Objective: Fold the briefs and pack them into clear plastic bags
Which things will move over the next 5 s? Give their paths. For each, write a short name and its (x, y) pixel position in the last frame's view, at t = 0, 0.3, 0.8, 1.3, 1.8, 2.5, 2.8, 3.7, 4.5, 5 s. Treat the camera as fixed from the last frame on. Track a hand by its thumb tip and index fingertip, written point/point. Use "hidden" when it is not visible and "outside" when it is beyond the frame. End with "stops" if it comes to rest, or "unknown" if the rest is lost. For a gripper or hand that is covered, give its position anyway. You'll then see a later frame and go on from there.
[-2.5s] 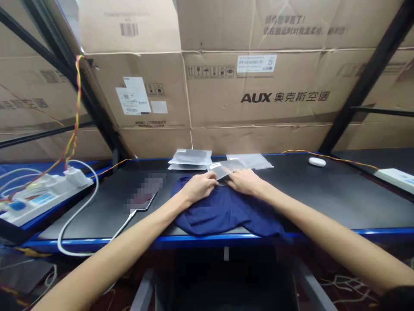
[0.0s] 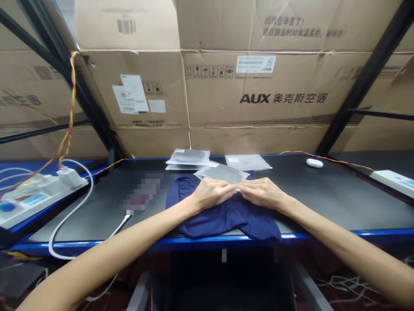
translucent plastic bag with gray briefs: (222, 175) (223, 174) (227, 181) (232, 181) (223, 163) (193, 152) (188, 151) stops
navy blue briefs: (223, 213) (223, 213) (223, 213) (223, 213) (223, 213) (223, 213) (223, 213) (222, 204) (224, 201) (225, 206)
left hand: (233, 192)/(232, 190) (229, 190)/(227, 190) (199, 184)/(199, 186) (218, 188)/(228, 176) (209, 170)/(217, 159) (190, 162)/(192, 150) (206, 185)/(211, 174) (207, 174)/(208, 171) (203, 172)/(210, 170) (200, 189)/(209, 190)
right hand: (243, 191)/(237, 190) (245, 191)/(238, 191) (258, 195)/(250, 193) (256, 195)/(247, 193) (254, 195)/(252, 197) (250, 199)/(243, 197) (241, 197)/(233, 186) (242, 180)/(236, 175) (254, 170)/(247, 167) (257, 195)/(251, 191)

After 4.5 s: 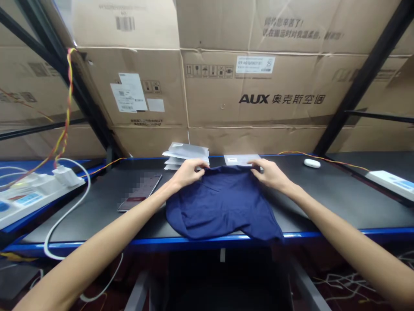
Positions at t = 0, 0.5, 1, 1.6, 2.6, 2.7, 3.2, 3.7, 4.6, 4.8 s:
navy blue briefs: (223, 201) (225, 206) (226, 204) (226, 192) (211, 189) (210, 190) (212, 188) (232, 193) (221, 190) (220, 188)
left hand: (203, 172)/(209, 170) (199, 189)/(208, 190) (201, 212)/(199, 207) (191, 192)/(190, 195) (188, 188)/(175, 187) (187, 187)/(179, 185) (179, 180)/(185, 172) (220, 189)/(226, 182) (201, 186)/(189, 193) (198, 182)/(193, 183)
right hand: (253, 171)/(246, 167) (256, 195)/(249, 191) (266, 218)/(259, 209) (271, 199)/(267, 200) (223, 202)/(216, 188) (218, 204)/(210, 190) (231, 198)/(223, 187) (242, 196)/(234, 186) (237, 193)/(231, 183) (243, 191)/(236, 178)

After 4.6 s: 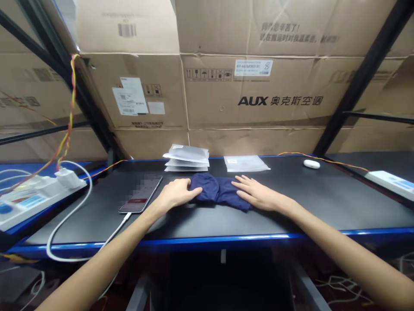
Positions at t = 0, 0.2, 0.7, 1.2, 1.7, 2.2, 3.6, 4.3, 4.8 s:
navy blue briefs: (220, 191) (220, 189) (234, 190) (231, 193) (235, 195) (238, 194) (242, 185) (232, 183) (232, 177)
translucent plastic bag with white label: (246, 163) (246, 163) (246, 163) (246, 163) (246, 163) (244, 165) (233, 170) (236, 167) (236, 167)
left hand: (201, 187)/(189, 194) (198, 184)/(194, 184) (238, 206)/(241, 194) (209, 198)/(210, 184) (212, 195)/(214, 181) (226, 182)/(230, 174) (217, 180)/(224, 179) (222, 180)/(227, 179) (221, 179)/(223, 177)
right hand: (237, 194)/(231, 184) (243, 192)/(236, 179) (256, 194)/(251, 183) (238, 191)/(229, 178) (238, 205)/(228, 189) (244, 216)/(231, 188) (248, 193)/(236, 182) (235, 189)/(227, 179) (230, 182)/(229, 172)

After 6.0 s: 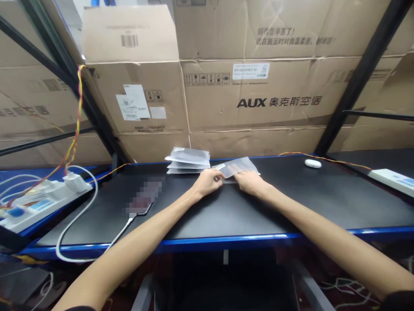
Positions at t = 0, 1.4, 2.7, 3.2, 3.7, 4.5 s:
translucent plastic bag with white label: (237, 168) (234, 174) (239, 180) (241, 178) (193, 150) (194, 152)
left hand: (219, 181)/(226, 180) (236, 192)/(237, 192) (214, 181)/(218, 178) (224, 178)/(232, 171) (184, 155)/(188, 149) (190, 152)/(190, 146)
right hand: (239, 180)/(231, 172) (244, 188)/(238, 188) (262, 194)/(256, 193) (266, 187)/(262, 184) (246, 204)/(239, 199) (233, 197)/(227, 188)

